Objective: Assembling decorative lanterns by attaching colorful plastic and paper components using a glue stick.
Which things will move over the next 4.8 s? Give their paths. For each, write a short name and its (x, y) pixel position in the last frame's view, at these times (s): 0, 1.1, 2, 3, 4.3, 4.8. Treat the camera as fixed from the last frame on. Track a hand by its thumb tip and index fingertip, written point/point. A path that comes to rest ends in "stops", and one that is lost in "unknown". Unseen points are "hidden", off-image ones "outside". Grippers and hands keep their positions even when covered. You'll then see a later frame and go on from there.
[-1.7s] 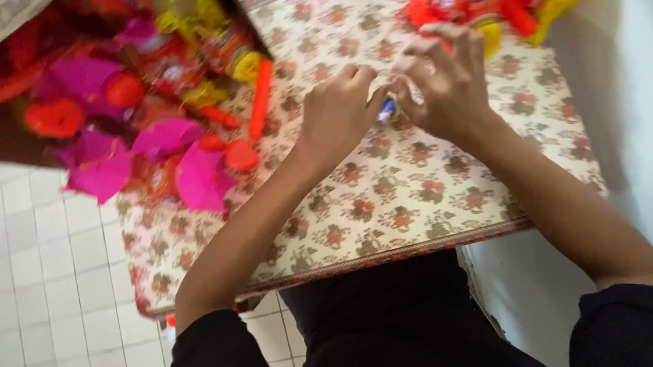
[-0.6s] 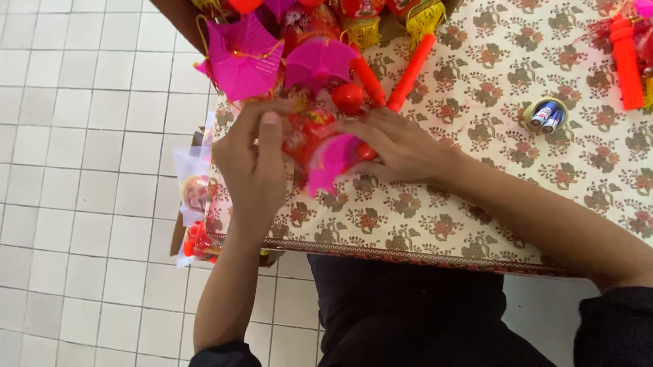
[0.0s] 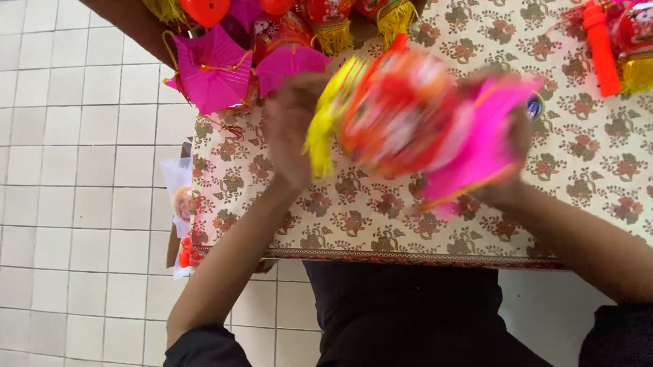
red lantern with pink roof: (428, 122) (489, 34) (473, 39) stops
orange-red tube handle: hidden (401, 140) (398, 149) (405, 148) (422, 136) (414, 142)
orange-red pointed handle cap: hidden (429, 135) (433, 135) (432, 139) (463, 130) (458, 140)
left hand: (271, 103)/(322, 82) (411, 146)/(399, 131) (412, 151)/(398, 135) (424, 151)/(411, 125) (439, 145)/(437, 118) (434, 149)/(424, 129)
right hand: (424, 206)/(541, 77) (500, 59)/(510, 56) (451, 124)/(451, 111) (416, 141)/(425, 136) (455, 137)/(456, 118) (449, 150)/(445, 130)

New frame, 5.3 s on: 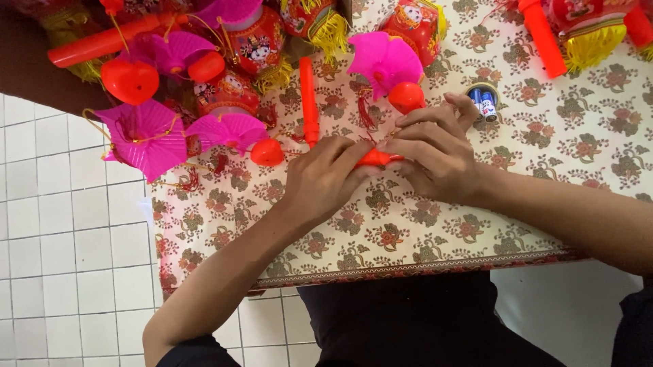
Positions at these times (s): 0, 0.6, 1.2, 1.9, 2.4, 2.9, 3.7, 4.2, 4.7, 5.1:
orange-red tube handle: (364, 158) (361, 165) (346, 156) (356, 170) (370, 178) (373, 178) (386, 191) (388, 194) (375, 182) (345, 179)
blue and white battery: (475, 104) (475, 104) (475, 104) (475, 104) (471, 96) (408, 189) hidden hidden hidden hidden
blue and white battery: (488, 105) (488, 105) (488, 105) (488, 105) (483, 95) hidden hidden (427, 197) (385, 181) hidden
left hand: (379, 169)/(369, 145) (367, 175)/(364, 157) (355, 167)/(357, 145) (373, 185)/(368, 153) (379, 185)/(381, 161) (384, 187)/(383, 163) (391, 196)/(398, 176) (390, 198)/(398, 181) (381, 196)/(389, 173) (357, 182)/(339, 188)
right hand: (381, 164)/(378, 145) (382, 167)/(375, 167) (378, 158)/(381, 150) (458, 138)/(464, 93) (487, 101)/(483, 91) (430, 203)/(425, 198) (415, 195)/(404, 184) (430, 213)/(453, 211) (408, 192)/(395, 196) (385, 170)/(375, 164)

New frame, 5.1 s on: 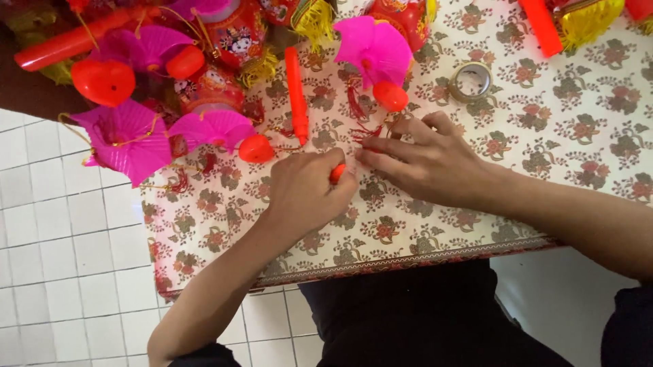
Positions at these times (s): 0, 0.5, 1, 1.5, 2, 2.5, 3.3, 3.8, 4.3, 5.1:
orange-red tube handle: (338, 173) (368, 172) (365, 175) (369, 163) (362, 172) (368, 161) (360, 161) (361, 168) (360, 171) (359, 173)
orange-red pointed handle cap: (377, 160) (384, 171) (390, 165) (389, 160) (383, 168) (385, 159) (389, 155) (394, 162) (392, 163) (382, 165)
left hand: (350, 176)/(331, 183) (374, 180)/(370, 152) (377, 193)/(370, 154) (370, 174)/(368, 142) (372, 181)/(366, 157) (374, 169)/(367, 148) (374, 176)/(365, 147) (372, 173)/(363, 154) (370, 184)/(363, 158) (373, 183)/(364, 159)
right hand: (379, 163)/(368, 157) (385, 170)/(383, 161) (388, 169)/(382, 172) (386, 169)/(389, 154) (396, 172)/(381, 171) (392, 166)/(386, 163) (384, 167)/(392, 155) (387, 173)/(393, 153) (388, 174)/(393, 156) (380, 173)/(386, 159)

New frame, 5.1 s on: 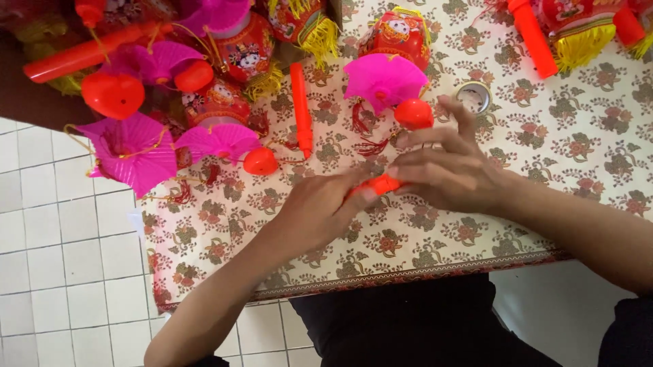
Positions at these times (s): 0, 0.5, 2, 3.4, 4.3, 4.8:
red lantern with pink roof: (393, 61) (393, 61) (384, 133) (430, 61) (413, 66) (413, 66)
orange-red tube handle: (365, 188) (374, 193) (292, 129) (336, 166) (368, 183) (373, 185)
orange-red pointed handle cap: (391, 182) (399, 188) (291, 85) (358, 158) (387, 176) (386, 182)
left hand: (380, 199)/(369, 174) (362, 180)/(365, 180) (288, 150)/(299, 120) (351, 175)/(330, 159) (364, 190)/(370, 166) (374, 192)/(360, 179)
right hand: (387, 189)/(393, 175) (399, 200)/(401, 176) (395, 168)/(387, 122) (445, 96)/(465, 36) (374, 187)/(384, 156) (392, 167)/(386, 170)

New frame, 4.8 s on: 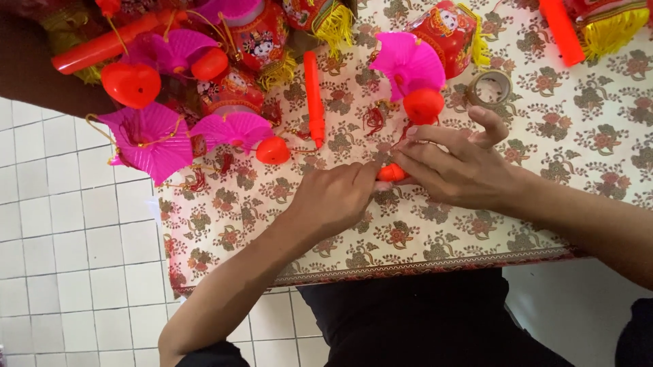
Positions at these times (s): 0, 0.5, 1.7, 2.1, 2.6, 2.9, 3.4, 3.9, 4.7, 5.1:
orange-red tube handle: (385, 174) (382, 169) (382, 173) (383, 172) (381, 178) (384, 174) (384, 172) (382, 177) (371, 166) (384, 183)
blue and white battery: hidden hidden hidden hidden hidden hidden hidden hidden (387, 164) (403, 184)
left hand: (386, 181)/(372, 168) (382, 174)/(381, 151) (394, 189)/(382, 157) (393, 184)/(383, 157) (394, 190)/(381, 158) (398, 187)/(381, 162) (397, 182)/(380, 161) (392, 192)/(379, 163) (385, 185)/(379, 155) (398, 198)/(394, 175)
right hand: (405, 156)/(399, 159) (393, 183)/(405, 152) (406, 154)/(416, 162) (405, 153)/(414, 167) (404, 157)/(415, 172) (406, 157)/(414, 172) (406, 154)/(414, 170) (393, 163)/(405, 163) (387, 164)/(399, 149) (403, 181)/(402, 177)

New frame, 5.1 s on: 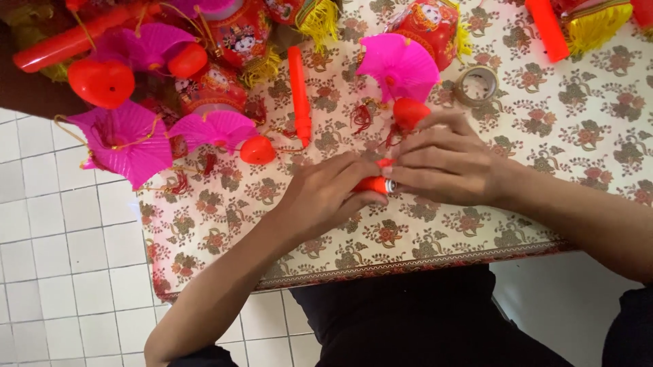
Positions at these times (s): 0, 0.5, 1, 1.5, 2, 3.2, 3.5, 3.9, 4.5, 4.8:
orange-red tube handle: (369, 185) (375, 187) (369, 179) (370, 161) (342, 149) (370, 163) (367, 164) (368, 180) stops
orange-red pointed handle cap: (385, 163) (385, 163) (385, 163) (385, 163) (385, 163) (385, 163) (385, 163) (395, 179) (393, 170) (389, 170)
blue and white battery: (389, 186) (439, 128) (487, 74) (485, 89) (485, 83) stops
left hand: (384, 200)/(379, 176) (390, 203)/(388, 178) (385, 192)/(377, 175) (377, 168)/(381, 148) (395, 164)/(393, 155) (386, 177)/(374, 147) (380, 175)/(373, 146) (385, 188)/(383, 172) (382, 187)/(376, 163) (382, 185)/(373, 165)
right hand: (389, 181)/(388, 178) (402, 192)/(392, 188) (486, 82)/(505, 84) (456, 115)/(468, 96) (407, 158)/(382, 159) (469, 91)/(477, 84) (448, 115)/(466, 84) (391, 167)/(401, 160) (398, 165)/(397, 166) (393, 161)/(390, 168)

